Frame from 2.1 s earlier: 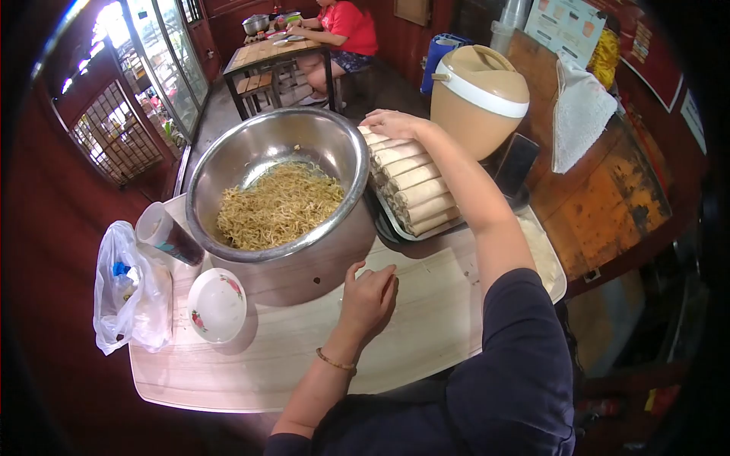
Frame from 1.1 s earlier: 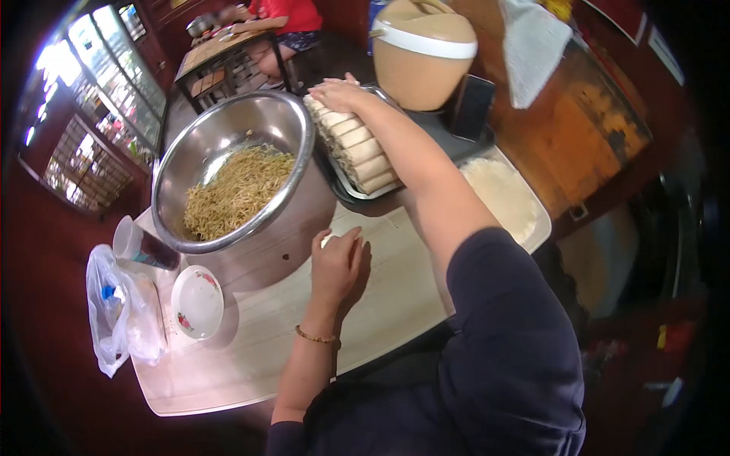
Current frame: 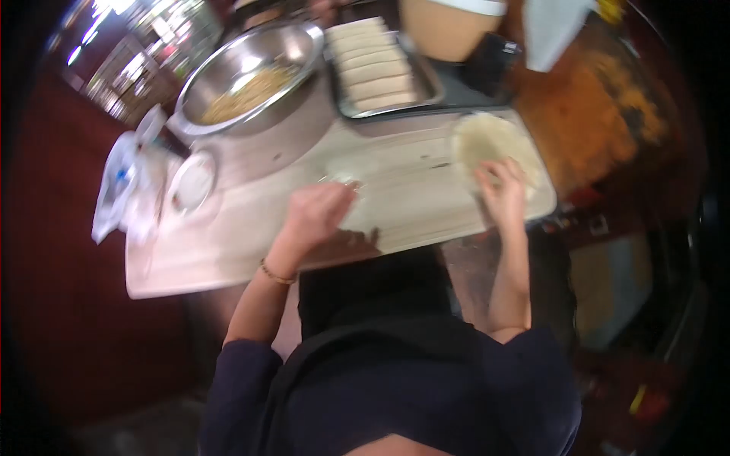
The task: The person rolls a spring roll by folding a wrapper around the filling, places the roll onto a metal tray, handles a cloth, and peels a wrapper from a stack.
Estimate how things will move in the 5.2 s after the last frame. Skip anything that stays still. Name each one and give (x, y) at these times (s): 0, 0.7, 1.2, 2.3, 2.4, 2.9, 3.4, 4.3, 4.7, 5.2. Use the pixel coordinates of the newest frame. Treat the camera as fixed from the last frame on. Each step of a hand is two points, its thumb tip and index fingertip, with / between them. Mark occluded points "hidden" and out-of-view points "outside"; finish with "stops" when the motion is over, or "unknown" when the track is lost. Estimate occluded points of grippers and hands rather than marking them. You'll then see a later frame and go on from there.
left hand: (348, 192)/(354, 183) (238, 248)/(222, 233) (230, 245)/(219, 232) (235, 246)/(234, 239) stops
right hand: (478, 168)/(484, 164) (422, 205)/(425, 203) (428, 190)/(431, 189) (432, 188)/(434, 190) (431, 187)/(433, 189) (436, 185)/(437, 188) (438, 187)/(439, 190) stops

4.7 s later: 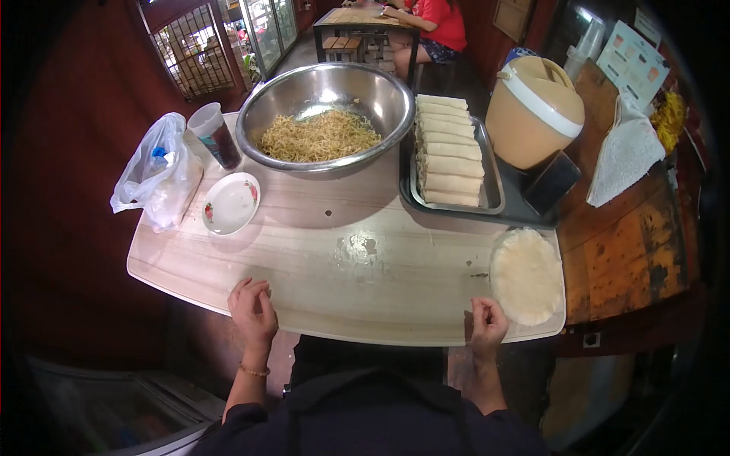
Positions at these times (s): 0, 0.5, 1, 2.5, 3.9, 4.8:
right hand: (475, 298)/(475, 299) (473, 302)/(472, 302) (472, 301)/(473, 301) (448, 304)/(451, 303) stops

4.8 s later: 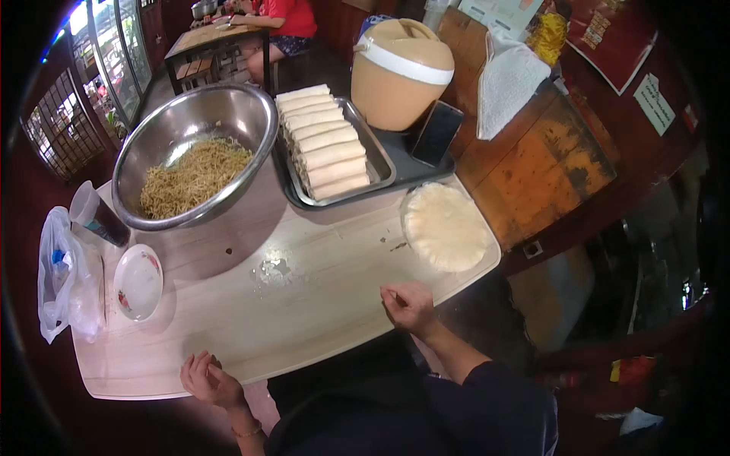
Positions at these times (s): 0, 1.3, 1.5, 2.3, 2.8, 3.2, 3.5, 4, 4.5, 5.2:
left hand: (210, 358)/(206, 352) (205, 361)/(205, 355) (209, 362)/(209, 355) (208, 362)/(207, 354) (209, 363)/(210, 357) (228, 337)/(188, 315) (245, 294)/(207, 260) (320, 291)/(278, 251) (468, 364)/(456, 342) (325, 426)/(317, 410)
right hand: (384, 290)/(387, 287) (383, 287)/(383, 285) (384, 288)/(384, 286) (381, 288)/(382, 287) (381, 288)/(383, 286) (382, 288)/(384, 288) (384, 288)/(386, 287) (389, 292)/(391, 290) (526, 269)/(528, 266) (500, 65)/(498, 74)

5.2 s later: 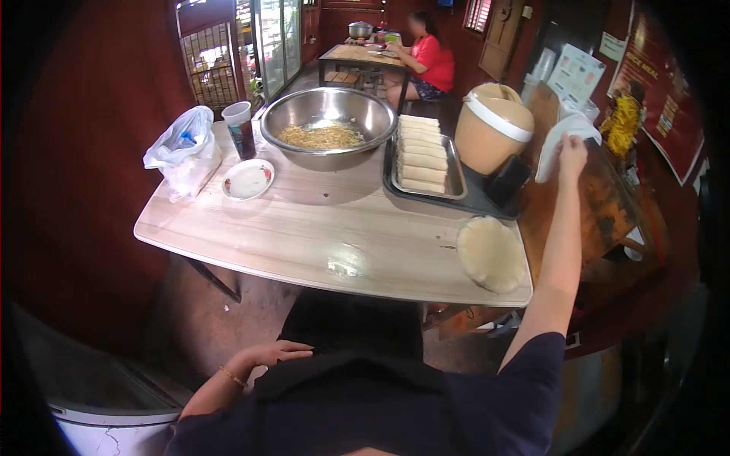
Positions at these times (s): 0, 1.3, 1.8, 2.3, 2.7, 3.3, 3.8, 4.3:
white cloth: (563, 139) (439, 322) (584, 152) stops
left hand: (309, 352)/(312, 343) (382, 308)/(393, 307) unknown
right hand: (561, 129)/(561, 137) (537, 265)/(516, 242) unknown

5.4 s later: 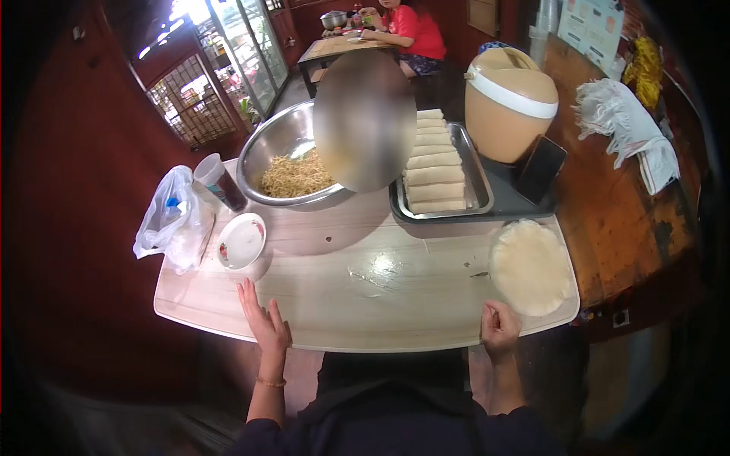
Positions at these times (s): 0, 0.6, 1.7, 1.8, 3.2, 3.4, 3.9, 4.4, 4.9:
right hand: (488, 304)/(488, 300) (487, 304)/(487, 302) (484, 304)/(485, 301) (485, 304)/(485, 301) (484, 304)/(485, 301) (483, 303)/(484, 300) (484, 301)/(485, 298) (503, 296)/(512, 283) (516, 299)/(521, 289)

